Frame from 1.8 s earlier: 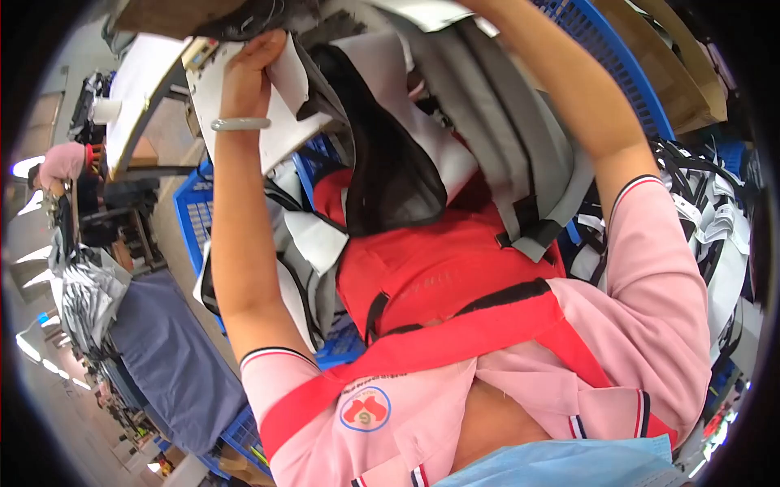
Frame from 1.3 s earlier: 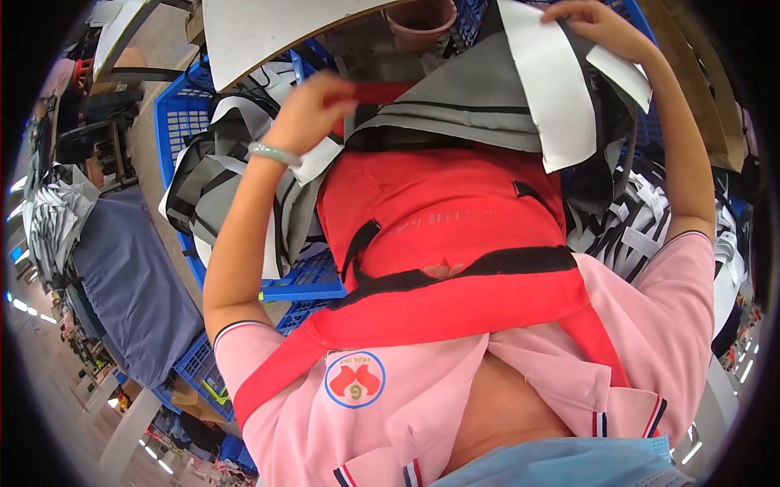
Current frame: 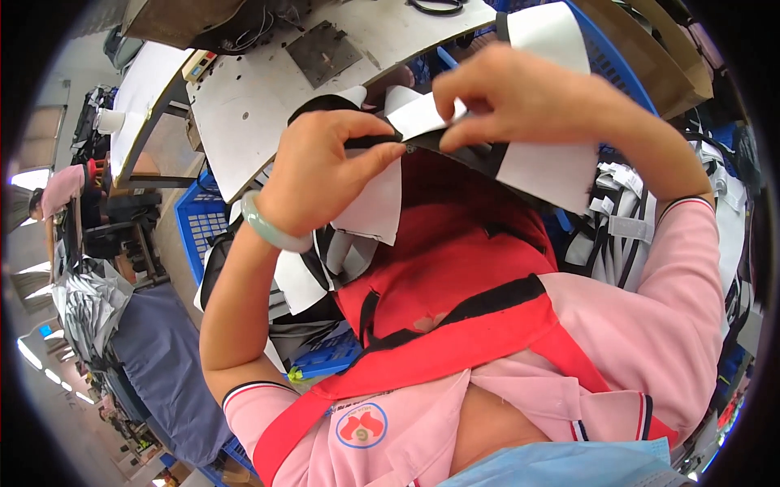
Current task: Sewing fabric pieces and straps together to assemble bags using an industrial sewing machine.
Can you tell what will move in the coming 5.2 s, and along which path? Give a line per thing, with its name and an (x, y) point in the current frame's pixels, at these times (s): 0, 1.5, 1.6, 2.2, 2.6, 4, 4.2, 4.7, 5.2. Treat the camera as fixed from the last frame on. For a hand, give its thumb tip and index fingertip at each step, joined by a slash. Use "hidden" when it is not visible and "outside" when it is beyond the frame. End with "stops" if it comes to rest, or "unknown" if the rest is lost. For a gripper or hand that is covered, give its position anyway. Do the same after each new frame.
grey and white fabric bag panel: (548, 168) (503, 97) (501, 97) (505, 100) (509, 101) (538, 96) (593, 54) hidden hidden
grey and white fabric bag panel: (469, 134) (431, 105) (430, 106) (426, 107) (432, 105) (481, 56) (560, 4) hidden hidden
grey and white fabric bag panel: (356, 225) (310, 137) (309, 138) (317, 139) (319, 135) (370, 178) (411, 202) (430, 189) (426, 204)
left hand: (391, 151)/(378, 140) (302, 42)/(307, 43) (298, 43)/(305, 44) (301, 43)/(307, 42) (296, 41)/(303, 40) (335, 126)/(344, 121) (396, 153)/(402, 153) (411, 144)/(413, 142) (469, 177)/(470, 151)
right hand: (455, 138)/(457, 108) (325, 20)/(329, 28) (323, 21)/(328, 28) (325, 21)/(326, 26) (323, 17)/(323, 24) outside unknown

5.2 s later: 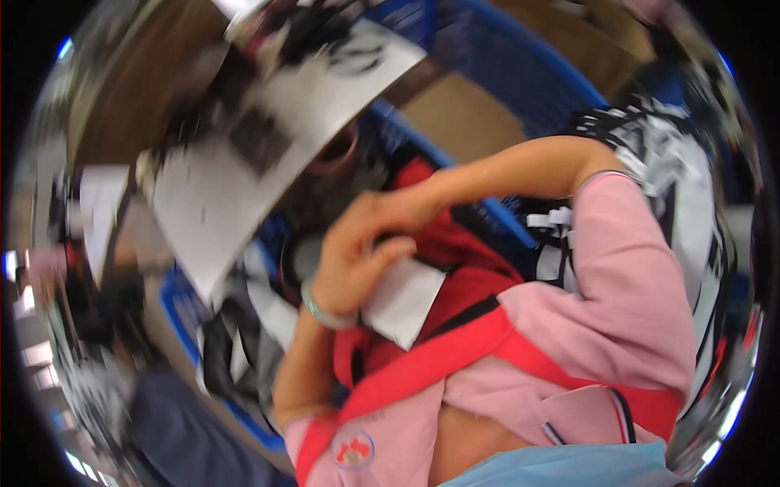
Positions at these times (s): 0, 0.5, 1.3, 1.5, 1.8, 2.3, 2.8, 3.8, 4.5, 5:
grey and white fabric bag panel: (378, 286) (359, 253) (414, 215) (413, 221) (401, 191) (398, 183) (395, 179) (503, 185) (457, 322) (422, 283)
grey and white fabric bag panel: hidden (266, 349) (321, 334) (307, 317) (291, 297) (282, 276) (281, 272) (347, 290) (300, 282) (303, 271)
grey and white fabric bag panel: hidden hidden hidden hidden hidden hidden hidden (264, 362) (294, 418) (277, 354)
left hand: (411, 252)/(407, 226) (300, 322)/(296, 308) (329, 216)/(324, 204) (285, 186)/(286, 183) (243, 154)/(247, 145) (235, 143)/(240, 139) (229, 137)/(231, 131) (294, 370)/(288, 367) (261, 378)/(264, 363) (251, 296)/(265, 300)
right hand: (380, 247)/(354, 247) (419, 210)/(402, 204) (318, 196)/(316, 187) (309, 181)/(314, 166) (259, 146)/(267, 138) (249, 136)/(255, 118) (245, 124)/(241, 122) (459, 153)/(449, 146) (451, 313)/(431, 308) (326, 286)/(320, 282)

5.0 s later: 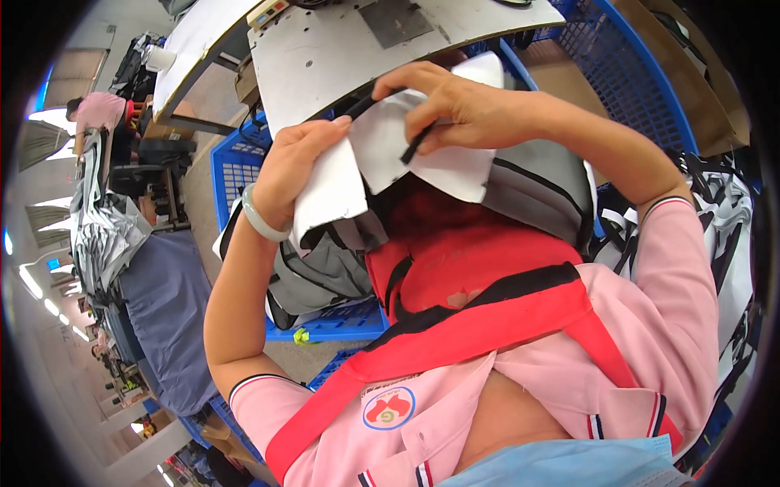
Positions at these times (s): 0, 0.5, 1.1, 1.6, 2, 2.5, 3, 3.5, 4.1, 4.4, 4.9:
grey and white fabric bag panel: (524, 183) (566, 110) (538, 81) (529, 76) (536, 74) (545, 96) (545, 87) (690, 70) hidden hidden hidden
grey and white fabric bag panel: (396, 140) (446, 96) (433, 86) (433, 81) (434, 76) (436, 84) (434, 71) (619, 11) hidden hidden hidden
grey and white fabric bag panel: (335, 201) (370, 113) (364, 98) (367, 90) (370, 92) (373, 94) (347, 93) (436, 149) (456, 159) (446, 136) (452, 140)
grey and white fabric bag panel: (317, 274) (317, 274) (317, 274) (317, 274) (317, 274) (317, 274) (317, 274) hidden hidden hidden (308, 228)
left hand: (342, 127)/(352, 140) (389, 21)/(394, 25) (371, 7)/(378, 8) (368, 8)/(377, 7) (361, 4)/(375, 3) (371, 9)/(380, 9) (324, 9)/(337, 10) (451, 108)/(452, 114) (469, 111)/(464, 108) (563, 177)/(569, 168) (364, 218)/(355, 210)
right hand: (428, 146)/(424, 140) (458, 32)/(456, 28) (420, 2)/(419, 0) outside/(419, 4) outside (435, 10)/(429, 8) outside unknown

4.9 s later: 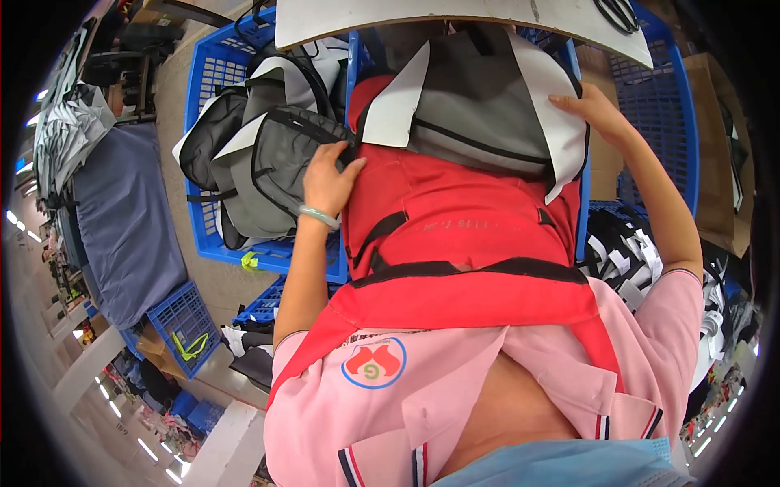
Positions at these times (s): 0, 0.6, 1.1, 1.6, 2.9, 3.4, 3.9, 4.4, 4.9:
grey and white fabric bag panel: (481, 110) (605, 134) (615, 157) (595, 119) (572, 105) (567, 97) (585, 97) (606, 156) (619, 175)
grey and white fabric bag panel: (290, 158) (413, 201) (434, 89) (413, 67) (405, 61) (395, 57) (371, 39) (431, 137) (471, 72)
left hand: (354, 156)/(345, 144) (521, 94)/(528, 80) outside outside outside outside outside (540, 59)/(547, 69) (359, 132)/(359, 105)
right hand: (553, 98)/(548, 94) (641, 91)/(625, 43) (565, 1)/outside outside outside outside outside (521, 168)/(511, 148) (599, 83)/(598, 66)

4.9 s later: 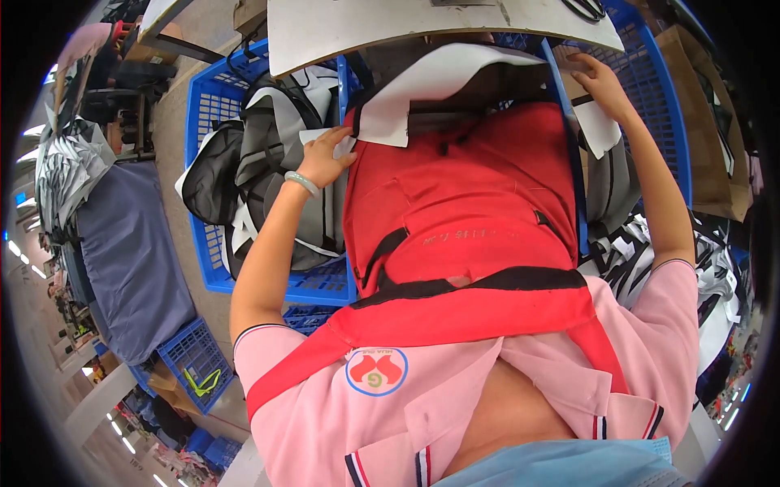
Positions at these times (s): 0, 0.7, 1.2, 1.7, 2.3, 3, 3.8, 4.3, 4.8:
grey and white fabric bag panel: (607, 158) (585, 146) (592, 125) (595, 90) (587, 88) (634, 134) hidden hidden hidden
grey and white fabric bag panel: (451, 85) (480, 92) (467, 86) (462, 53) (461, 51) (514, 90) hidden hidden hidden
grey and white fabric bag panel: (311, 183) (369, 108) (390, 103) (387, 74) (379, 67) (402, 117) (472, 184) (422, 134) (450, 129)
left hand: (353, 157)/(350, 131) (483, 144)/(476, 136) (472, 28)/(468, 19) outside outside (418, 38)/(423, 38) (508, 167)/(508, 163) (545, 191)/(558, 193) (294, 184)/(293, 177)
right hand: (572, 72)/(569, 57) (501, 149)/(491, 106) (528, 27)/(527, 21) outside outside (584, 10)/(597, 35) unknown

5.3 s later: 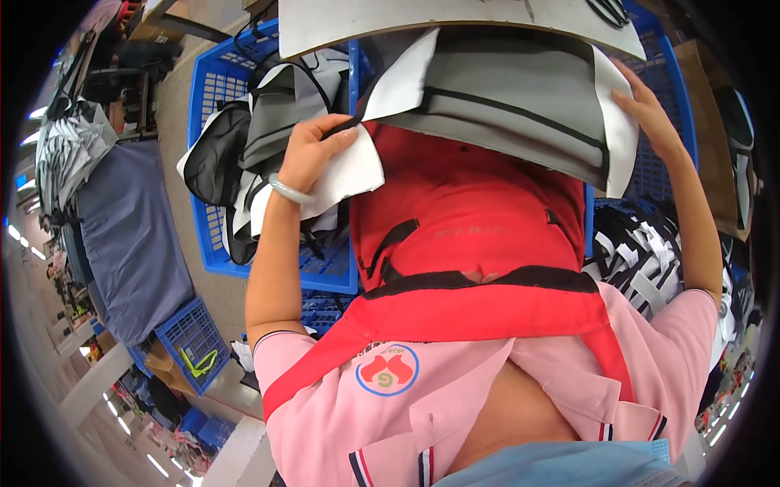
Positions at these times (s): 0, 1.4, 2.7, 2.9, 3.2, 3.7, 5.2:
grey and white fabric bag panel: (506, 103) (593, 116) (620, 195) (587, 134) (573, 175) (599, 204) (618, 114)
grey and white fabric bag panel: (323, 177) (416, 51) (396, 143) (395, 162) (417, 151) (463, 133) (503, 41)
grey and white fabric bag panel: hidden hidden hidden hidden (301, 163) (313, 140) (413, 45)
left hand: (356, 134)/(359, 128) outside (456, 76)/(437, 79) (529, 80)/(511, 73) (340, 102)/(356, 94) (362, 130)/(357, 126) outside
right hand: (617, 90)/(615, 60) outside (548, 124)/(501, 56) (455, 177)/(411, 137) (509, 123)/(499, 111) (559, 190)/(551, 168) outside

